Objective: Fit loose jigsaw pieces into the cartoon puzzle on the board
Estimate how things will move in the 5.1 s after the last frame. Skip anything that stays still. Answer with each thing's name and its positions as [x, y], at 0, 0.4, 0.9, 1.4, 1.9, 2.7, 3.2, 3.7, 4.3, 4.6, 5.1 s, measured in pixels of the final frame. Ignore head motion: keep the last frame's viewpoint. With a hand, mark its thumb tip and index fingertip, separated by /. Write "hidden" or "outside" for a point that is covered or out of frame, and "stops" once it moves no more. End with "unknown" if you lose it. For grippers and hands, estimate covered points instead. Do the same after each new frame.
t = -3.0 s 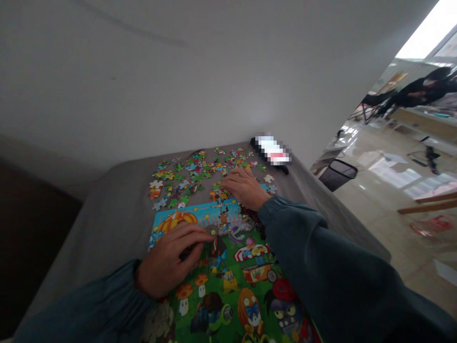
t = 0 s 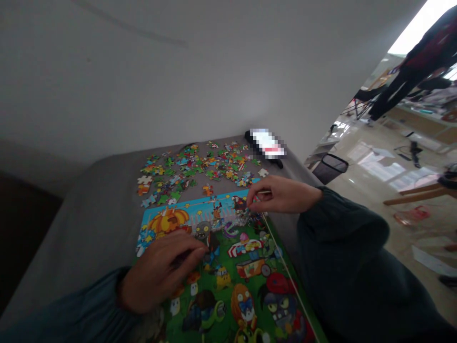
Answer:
dark multicolored jigsaw piece: [251, 204] [250, 202] [250, 201] [251, 214] [249, 195] [241, 199] [240, 199] [242, 201] [241, 204] stops
left hand: [203, 253]/[206, 257] [202, 254]/[207, 256] [202, 254]/[207, 255] [202, 254]/[206, 255] [214, 273]/[231, 244] [221, 269]/[236, 240] [222, 271]/[236, 241] [211, 264]/[226, 238] [202, 257]/[218, 237] [202, 258]/[218, 241] [194, 252]/[210, 235]
right hand: [248, 211]/[248, 212] [246, 208]/[255, 218] [247, 208]/[249, 212] [258, 230]/[245, 221] [239, 210]/[244, 210] [234, 208]/[237, 205] [234, 209]/[238, 206] [245, 192]/[234, 196] [245, 208]/[241, 208] [246, 213]/[245, 215] [245, 215]/[246, 206]

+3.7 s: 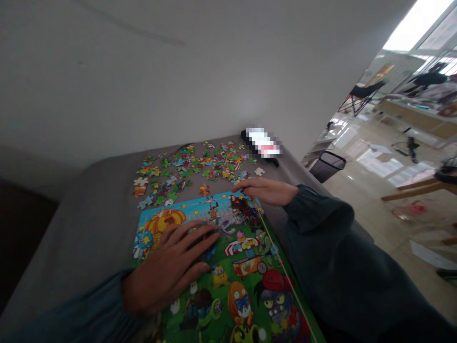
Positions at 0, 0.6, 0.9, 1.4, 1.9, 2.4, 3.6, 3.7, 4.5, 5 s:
left hand: [207, 263]/[222, 238] [198, 257]/[214, 237] [198, 257]/[214, 241] [190, 253]/[205, 235] [177, 269]/[184, 217] [169, 269]/[174, 212] [158, 264]/[165, 210] unknown
right hand: [240, 191]/[230, 196] [240, 207]/[237, 208] [242, 213]/[241, 214] [241, 214]/[242, 206] [237, 214]/[243, 208] [235, 201]/[240, 203] [235, 202]/[237, 203] [235, 202]/[236, 203] [237, 184]/[231, 178] [242, 180]/[236, 180]

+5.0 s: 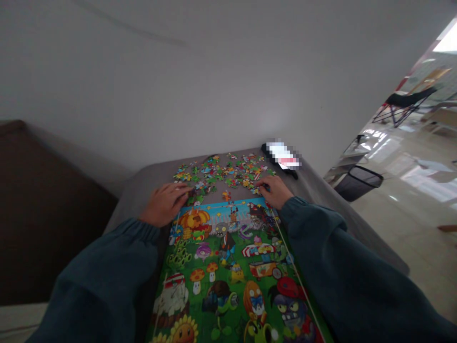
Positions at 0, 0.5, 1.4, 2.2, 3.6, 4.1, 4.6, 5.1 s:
left hand: [186, 195]/[191, 189] [175, 180]/[176, 181] [188, 172]/[193, 166] [183, 183]/[184, 176] [196, 197]/[196, 194] [195, 196]/[195, 194] [192, 194]/[194, 194] [184, 195]/[187, 193]
right hand: [261, 188]/[255, 187] [260, 186]/[255, 187] [259, 189]/[254, 188] [258, 189]/[253, 189] [271, 184]/[260, 176] [270, 182]/[262, 176] [248, 187]/[249, 183] [245, 187]/[244, 177]

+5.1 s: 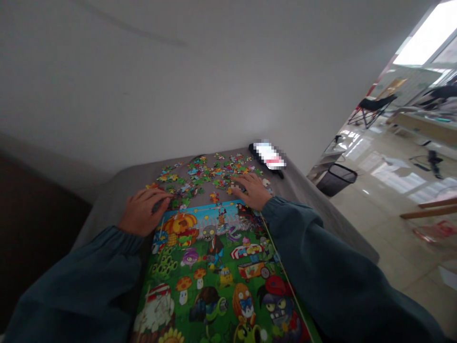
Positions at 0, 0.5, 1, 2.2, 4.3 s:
left hand: [168, 200]/[172, 197] [171, 204]/[176, 200] [172, 205]/[178, 202] [173, 207]/[179, 204] [181, 169]/[183, 168]
right hand: [233, 189]/[232, 179] [242, 177]/[239, 174] [234, 170]/[231, 163] [243, 151]/[239, 147] [243, 194]/[237, 185]

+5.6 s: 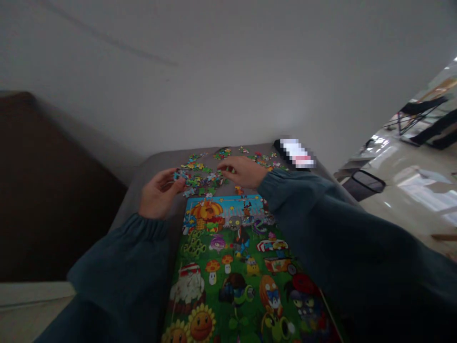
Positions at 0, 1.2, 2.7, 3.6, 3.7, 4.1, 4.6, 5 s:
light blue jigsaw piece: [179, 176] [185, 179] [249, 222] [248, 227] [249, 227] [245, 226] [246, 227] [251, 227]
gray patterned jigsaw piece: [221, 171] [286, 212] [257, 217] [256, 219] [256, 218] [257, 213] [255, 221] [256, 225]
left hand: [188, 180]/[180, 172] [190, 182]/[185, 175] [254, 229]/[248, 225] [247, 224]/[248, 215] [249, 225]/[248, 216] [250, 226]/[248, 219] [250, 232]/[251, 223] [253, 236]/[252, 227]
right hand: [221, 174]/[216, 172] [289, 214]/[284, 210] [258, 230]/[249, 212] [256, 220]/[251, 215] [257, 220]/[252, 214] [260, 218]/[259, 213] [260, 225]/[257, 220] [256, 235]/[259, 227]

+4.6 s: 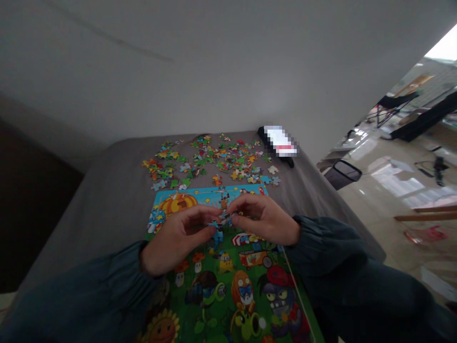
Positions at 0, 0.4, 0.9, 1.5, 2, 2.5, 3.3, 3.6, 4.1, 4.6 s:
light blue jigsaw piece: [216, 224] [222, 223] [219, 224] [214, 212] [213, 211] [200, 199] [215, 217] [210, 213] [217, 214] [218, 212]
gray-blue jigsaw piece: [275, 181] [275, 181] [275, 181] [275, 180] [279, 181] [253, 193] [223, 204] [228, 200] [222, 206] [222, 206]
left hand: [220, 230]/[223, 218] [223, 234]/[223, 223] [219, 228]/[218, 224] [216, 216]/[214, 212] [215, 216]/[212, 212] [207, 205]/[203, 195] [222, 226]/[217, 219] [210, 217]/[210, 219] [214, 224]/[219, 220] [213, 224]/[220, 220]
right hand: [230, 222]/[228, 215] [227, 232]/[231, 223] [226, 234]/[222, 223] [275, 186]/[279, 182] [274, 187]/[278, 180] [254, 195]/[253, 191] [223, 206]/[223, 208] [232, 199]/[231, 203] [224, 206]/[223, 207] [222, 209]/[221, 209]

